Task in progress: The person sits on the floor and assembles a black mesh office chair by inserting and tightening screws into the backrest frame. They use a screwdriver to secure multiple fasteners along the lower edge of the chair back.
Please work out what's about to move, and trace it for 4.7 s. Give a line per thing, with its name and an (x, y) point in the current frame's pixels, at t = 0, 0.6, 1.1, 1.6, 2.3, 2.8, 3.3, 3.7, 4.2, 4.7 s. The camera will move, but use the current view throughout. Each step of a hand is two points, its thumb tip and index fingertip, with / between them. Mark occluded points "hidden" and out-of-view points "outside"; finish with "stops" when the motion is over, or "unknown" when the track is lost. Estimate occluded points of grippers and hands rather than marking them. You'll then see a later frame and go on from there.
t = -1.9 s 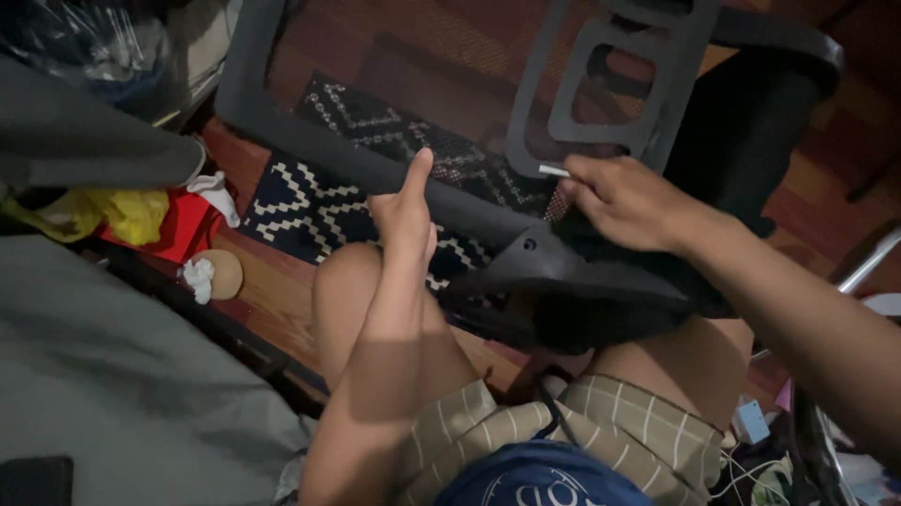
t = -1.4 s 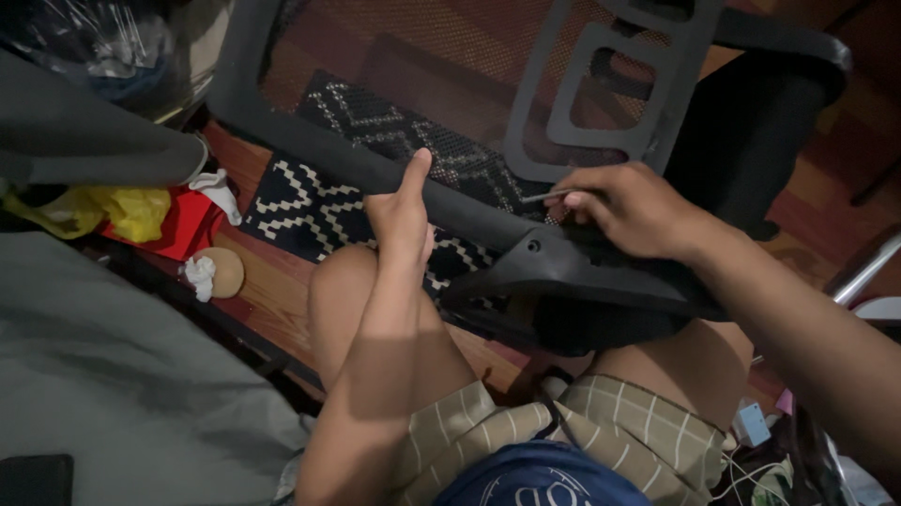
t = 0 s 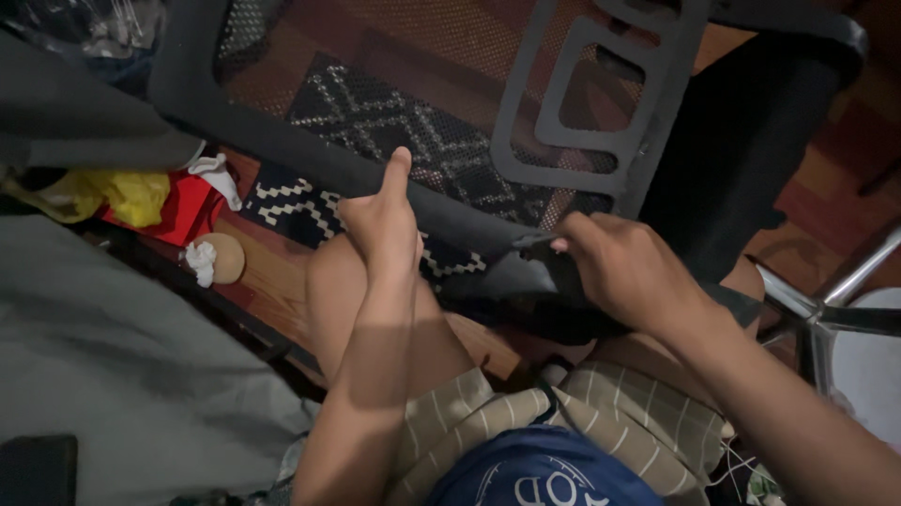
black mesh office chair backrest: (427, 87) (431, 87) (426, 88) (422, 88) (432, 87) (438, 84) (437, 82) (440, 82) stops
small metal hex key: (535, 240) (539, 230) (528, 219) (544, 224) (518, 233) (516, 238) (559, 224) (544, 238) stops
right hand: (558, 244)/(573, 238) (555, 232)/(570, 225) (550, 227)/(569, 220) (559, 222)/(572, 211) (523, 246)/(541, 227) (522, 253)/(537, 234) (590, 227)/(585, 220) (560, 247)/(563, 231) (562, 251)/(562, 237) (555, 253)/(557, 238)

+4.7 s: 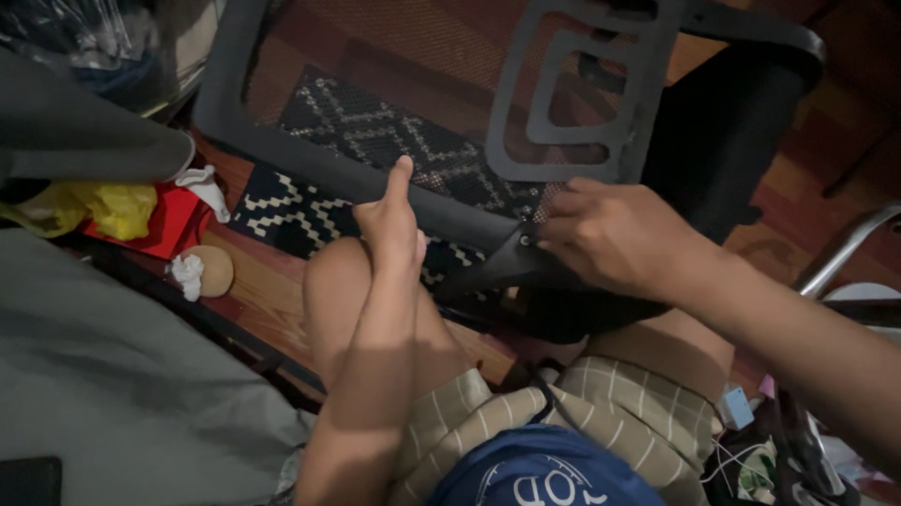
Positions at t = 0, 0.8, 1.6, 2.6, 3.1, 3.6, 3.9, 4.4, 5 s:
right hand: (550, 248)/(551, 235) (533, 247)/(543, 247) (532, 222)/(550, 232) (530, 217)/(527, 211) (556, 241)/(539, 186) (555, 244)/(562, 226) (556, 248)/(564, 235) (556, 228)/(571, 222) (559, 230)/(576, 224)

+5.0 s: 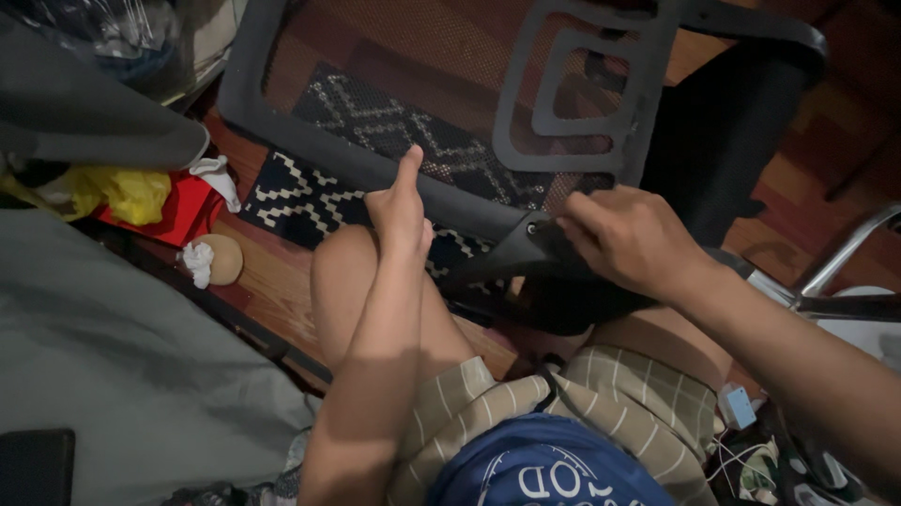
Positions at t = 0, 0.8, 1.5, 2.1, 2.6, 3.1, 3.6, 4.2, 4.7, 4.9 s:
right hand: (563, 224)/(579, 218) (582, 215)/(570, 211) (550, 230)/(550, 225) (556, 253)/(544, 236) (543, 218)/(550, 224) (543, 251)/(551, 239) (534, 212)/(535, 204) (547, 234)/(547, 211) (522, 231)/(548, 230) (536, 198)/(539, 201)

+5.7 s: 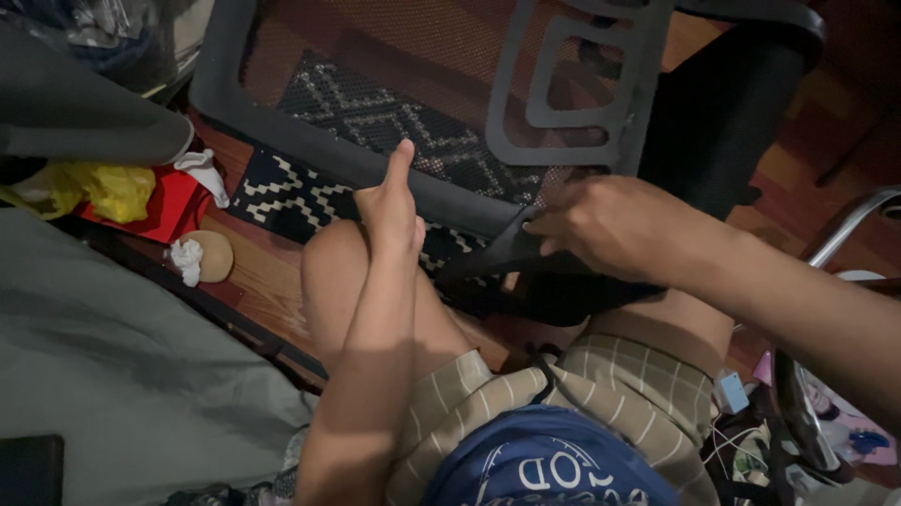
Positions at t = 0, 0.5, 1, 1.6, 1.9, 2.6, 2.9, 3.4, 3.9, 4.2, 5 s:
black mesh office chair backrest: (434, 77) (433, 77) (435, 78) (436, 78) (435, 77) (435, 67) (435, 67) (433, 68) (439, 61) (443, 52) (433, 53)
right hand: (553, 245)/(533, 226) (532, 203)/(542, 205) (538, 218)/(542, 194) (520, 227)/(532, 219) (538, 194)/(528, 182) (547, 218)/(567, 213) (544, 212)/(568, 203) (542, 211)/(595, 243) (556, 226)/(545, 211) (582, 220)/(542, 207) (572, 221)/(544, 210)

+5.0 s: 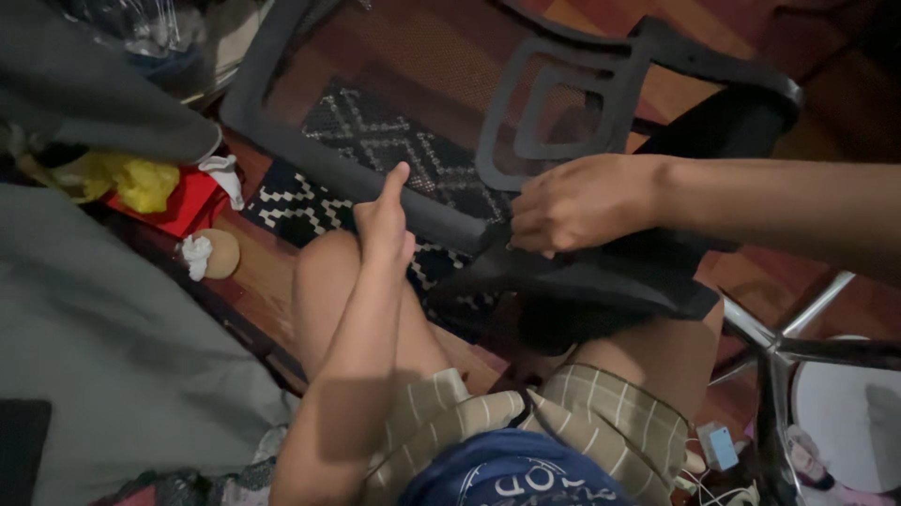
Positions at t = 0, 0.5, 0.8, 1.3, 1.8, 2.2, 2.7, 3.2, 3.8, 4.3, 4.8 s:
black mesh office chair backrest: (439, 96) (437, 100) (438, 100) (447, 116) (453, 114) (444, 109) (438, 113) (437, 114) (444, 119) (442, 115) (436, 116)
right hand: (548, 251)/(523, 239) (539, 247)/(527, 237) (539, 248)/(523, 235) (525, 270)/(518, 248) (520, 294)/(532, 262) (505, 274)/(527, 252) (490, 257)/(523, 257) (498, 262)/(530, 255) (498, 253)/(535, 255) (495, 240)/(531, 259) (501, 228)/(530, 260)

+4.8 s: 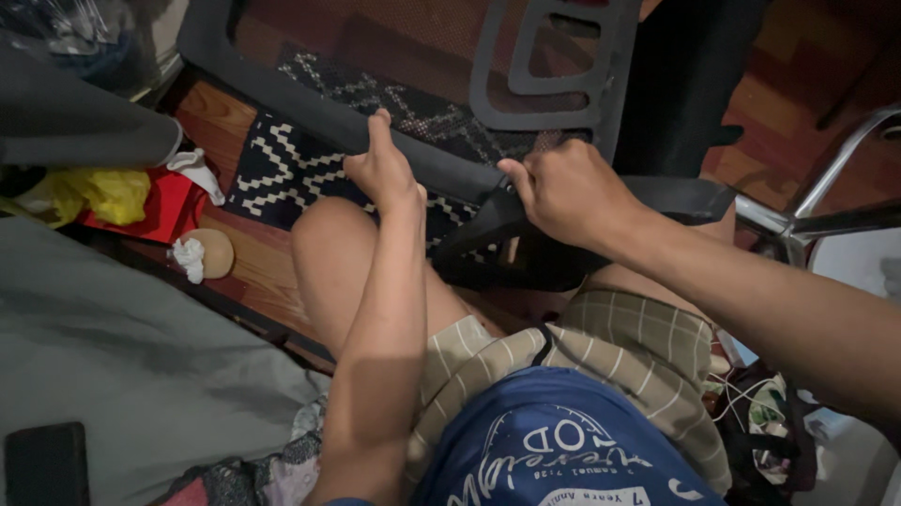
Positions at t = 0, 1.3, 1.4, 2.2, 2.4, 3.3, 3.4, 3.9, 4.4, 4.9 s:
black mesh office chair backrest: (411, 51) (421, 51) (425, 47) (434, 56) (432, 59) (437, 119) (434, 107) (424, 103) (435, 116) (427, 111)
left hand: (379, 110)/(377, 114) (376, 110)/(372, 120) (395, 115)/(383, 119) (473, 178)/(483, 182) (473, 182)/(479, 192) (402, 258)/(404, 249) (383, 256)/(374, 247) (374, 258)/(369, 248) (373, 255)/(373, 251) (376, 236)/(360, 229)
right hand: (502, 165)/(536, 195) (585, 85)/(574, 78) (589, 86)/(581, 76) (579, 96)/(575, 100) (578, 99)/(571, 100) (570, 148)/(574, 129) (587, 126)/(584, 118) (581, 97)/(581, 74) (586, 100)/(580, 86) (581, 109)/(593, 99)

